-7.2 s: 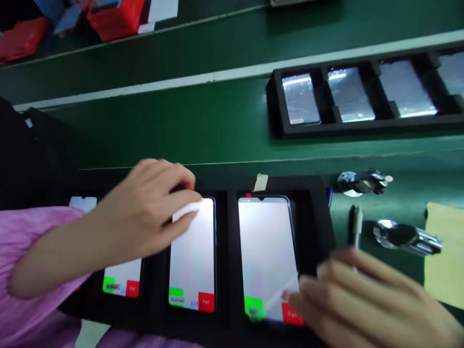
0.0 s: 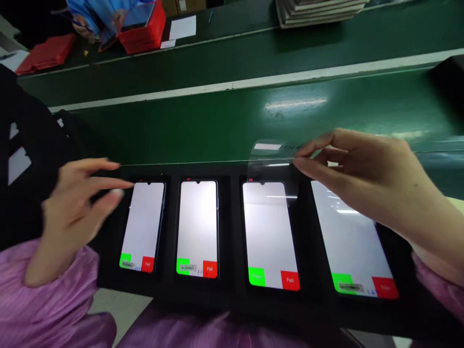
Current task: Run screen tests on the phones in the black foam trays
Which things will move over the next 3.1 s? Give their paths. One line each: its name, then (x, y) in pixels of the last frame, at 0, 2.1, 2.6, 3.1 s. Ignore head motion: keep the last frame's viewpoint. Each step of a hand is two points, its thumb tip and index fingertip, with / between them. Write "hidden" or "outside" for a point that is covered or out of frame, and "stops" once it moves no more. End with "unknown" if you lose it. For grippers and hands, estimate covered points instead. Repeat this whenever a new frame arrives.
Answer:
clear screen film with barcode label: (274, 174) (263, 235) stops
clear screen film with barcode label: (197, 229) (197, 229) (197, 211) (196, 193)
left hand: (122, 191)/(139, 189) outside (122, 213)/(130, 219) (136, 189)/(139, 181)

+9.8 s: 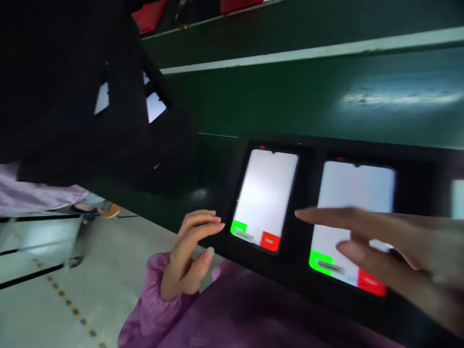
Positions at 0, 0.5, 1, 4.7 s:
left hand: (211, 248)/(222, 227) (236, 265)/(254, 246) (283, 278)/(289, 235) (240, 246)/(240, 218)

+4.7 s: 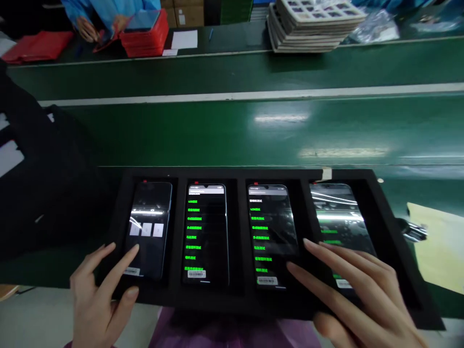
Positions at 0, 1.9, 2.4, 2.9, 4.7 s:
left hand: (131, 281)/(132, 251) (211, 303)/(201, 251) (203, 296)/(201, 253) (207, 299)/(201, 252) (137, 220)/(141, 201)

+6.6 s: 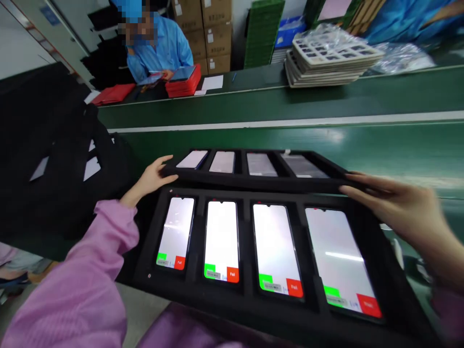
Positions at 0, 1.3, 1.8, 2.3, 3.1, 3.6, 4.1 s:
black foam tray of four phones with a tape tag: (245, 167) (306, 156) stops
clear screen film with barcode label: (303, 166) (357, 156) stops
clear screen film with barcode label: (261, 164) (319, 156) stops
clear screen film with barcode label: (223, 161) (284, 155) stops
clear screen film with barcode label: (341, 261) hidden hidden (340, 289) (351, 218) (329, 242) (329, 242)
clear screen film with barcode label: (277, 249) (277, 249) (277, 249) (277, 249) (277, 249) (271, 254) (275, 260)
left hand: (182, 175)/(172, 158) (321, 322)/(313, 327) unknown

